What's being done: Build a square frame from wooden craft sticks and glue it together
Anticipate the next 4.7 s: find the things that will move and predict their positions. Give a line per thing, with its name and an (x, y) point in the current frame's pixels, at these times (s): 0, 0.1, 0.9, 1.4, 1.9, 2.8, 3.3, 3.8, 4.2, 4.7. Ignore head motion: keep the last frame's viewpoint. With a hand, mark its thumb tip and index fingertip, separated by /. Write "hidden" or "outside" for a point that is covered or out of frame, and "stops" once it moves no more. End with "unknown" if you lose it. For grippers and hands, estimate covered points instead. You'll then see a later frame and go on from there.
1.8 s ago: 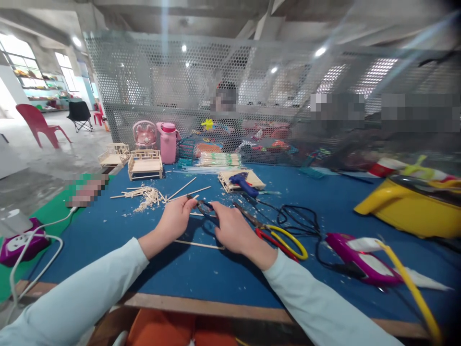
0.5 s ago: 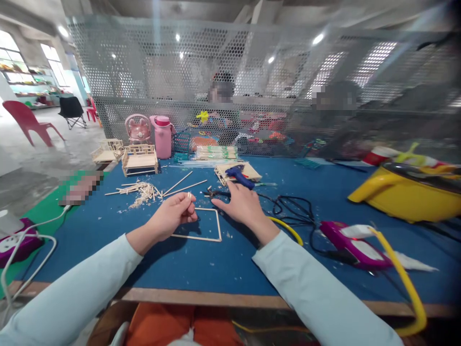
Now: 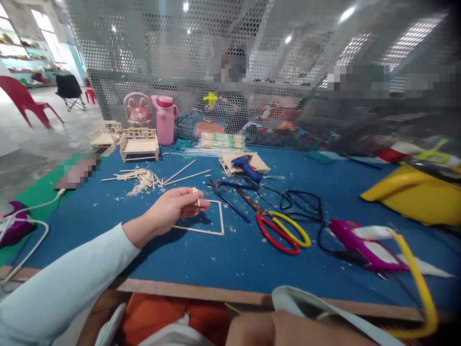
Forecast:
red and yellow handled scissors: (267, 218) (267, 218) (267, 218) (267, 218) (267, 218) (267, 218) (269, 220) (314, 255) (238, 220) (234, 219)
bunch of short wooden stick pieces: (197, 197) (198, 196) (201, 199) (202, 198) (203, 201) (199, 194) (195, 191) (199, 196) (205, 204) (206, 206)
left hand: (202, 193)/(202, 196) (203, 192)/(202, 196) (208, 198)/(208, 199) (211, 202)/(212, 208) (209, 196)/(210, 203) (211, 196)/(207, 197) (201, 192)/(201, 192) (208, 201)/(206, 198) (206, 214)/(217, 210) (206, 215)/(218, 214)

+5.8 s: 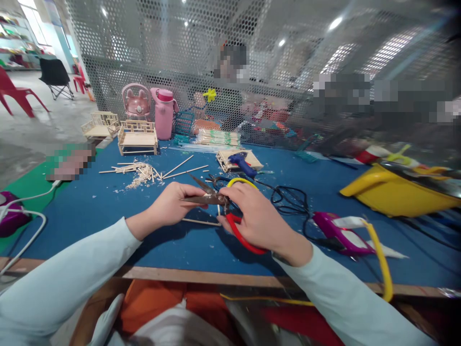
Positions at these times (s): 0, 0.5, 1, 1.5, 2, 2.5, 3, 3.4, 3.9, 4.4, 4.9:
red and yellow handled scissors: (232, 206) (231, 206) (230, 212) (252, 199) (261, 204) (276, 212) stops
bunch of short wooden stick pieces: (207, 196) (207, 197) (205, 201) (200, 186) (204, 192) (204, 195) (208, 198) (206, 196) (205, 196) (202, 190) (206, 188)
left hand: (206, 202)/(215, 204) (206, 204)/(213, 202) (207, 203)/(210, 208) (205, 188)/(204, 186) (213, 193)/(208, 194) (213, 199)/(204, 205) (210, 190)/(207, 201) (212, 195)/(208, 202) (212, 194)/(206, 200) (208, 190)/(206, 192) (208, 192)/(210, 193)
right hand: (220, 215)/(217, 196) (209, 231)/(216, 197) (213, 224)/(216, 208) (257, 206)/(251, 196) (236, 207)/(229, 184) (200, 212)/(197, 193) (203, 207)/(203, 190) (202, 207)/(201, 190) (217, 202)/(214, 172) (204, 202)/(203, 208) (205, 197)/(200, 207)

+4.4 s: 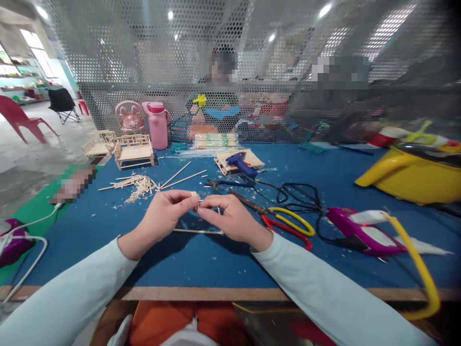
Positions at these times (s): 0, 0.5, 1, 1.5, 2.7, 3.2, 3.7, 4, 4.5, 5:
bunch of short wooden stick pieces: (196, 199) (198, 197) (194, 197) (194, 196) (198, 208) (201, 211) (202, 204) stops
left hand: (201, 199)/(200, 200) (200, 201)/(203, 201) (199, 196)/(200, 203) (200, 197)/(202, 202) (204, 206)/(203, 211) (206, 207)/(206, 217) (207, 204)/(199, 184) (206, 207)/(197, 184) (206, 205)/(194, 180) (204, 198)/(207, 193)
right hand: (198, 211)/(199, 217) (198, 207)/(196, 217) (194, 211)/(195, 217) (197, 206)/(200, 210) (196, 218)/(194, 202) (198, 219)/(201, 206) (199, 212)/(201, 201) (197, 214)/(198, 206) (198, 212)/(196, 200) (201, 208)/(200, 197)

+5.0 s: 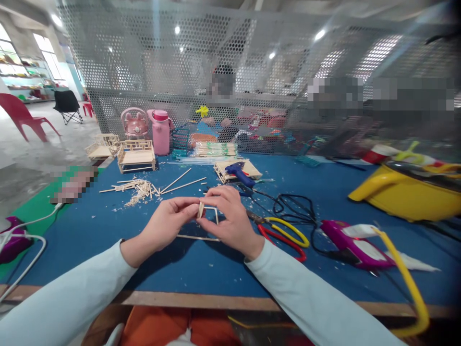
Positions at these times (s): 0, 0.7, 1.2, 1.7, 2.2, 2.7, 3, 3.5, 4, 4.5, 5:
red and yellow handled scissors: (267, 226) (267, 226) (264, 226) (230, 220) (226, 221) (226, 222) (228, 222) (227, 224) (274, 235) (285, 239) (285, 239)
bunch of short wooden stick pieces: (201, 210) (195, 203) (196, 206) (201, 208) (200, 209) (199, 211) (201, 211) (200, 213) (196, 204) (198, 191) (193, 186)
left hand: (203, 205)/(206, 200) (202, 206)/(199, 206) (203, 209)/(201, 210) (200, 215)/(207, 213) (194, 219)/(204, 212) (194, 217)/(204, 214) (195, 218)/(206, 214) (201, 216)/(205, 218) (203, 208)/(202, 195) (205, 190)/(200, 185) (201, 186)/(196, 182)
right hand: (200, 214)/(200, 204) (232, 225)/(220, 209) (262, 230)/(257, 216) (221, 227)/(216, 207) (209, 239)/(212, 210) (211, 232)/(214, 212) (210, 240)/(216, 210) (208, 236)/(216, 222) (270, 237)/(269, 225) (236, 209)/(230, 218) (197, 186)/(195, 202)

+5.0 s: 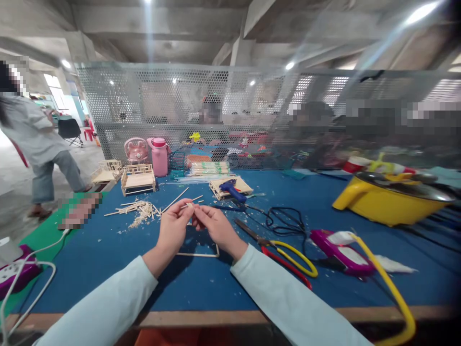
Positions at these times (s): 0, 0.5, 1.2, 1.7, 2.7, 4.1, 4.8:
bunch of short wooden stick pieces: (191, 206) (195, 209) (198, 217) (199, 211) (195, 216) (194, 226) (196, 217)
left hand: (198, 206)/(193, 202) (195, 211)/(195, 202) (198, 213)/(198, 214) (199, 212)/(202, 214) (200, 212)/(201, 217) (200, 225)/(193, 233) (203, 222)/(202, 223)
right hand: (194, 206)/(194, 220) (195, 211)/(198, 224) (198, 217)/(204, 230) (204, 210)/(205, 222) (198, 224)/(198, 228) (191, 235)/(191, 222) (195, 223)/(191, 213)

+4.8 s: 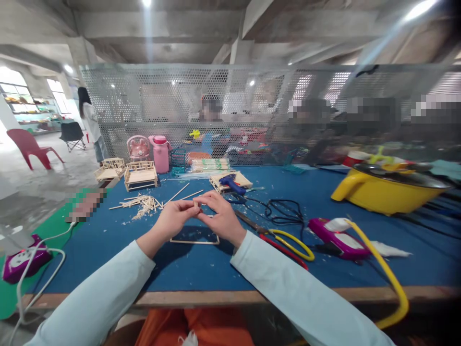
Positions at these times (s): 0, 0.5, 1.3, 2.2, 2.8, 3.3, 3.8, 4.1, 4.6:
red and yellow handled scissors: (271, 237) (266, 236) (259, 219) (217, 212) stops
left hand: (203, 208)/(202, 211) (202, 209)/(200, 210) (201, 209)/(201, 210) (191, 210)/(199, 205) (191, 211)/(201, 208) (190, 211)/(201, 209) (193, 212)/(202, 209) stops
right hand: (195, 211)/(192, 201) (272, 234)/(260, 225) (252, 224)/(249, 206) (203, 224)/(205, 203) (204, 228)/(205, 202) (204, 229)/(204, 202) (205, 233)/(206, 203) (206, 228)/(206, 208) (205, 234)/(205, 203)

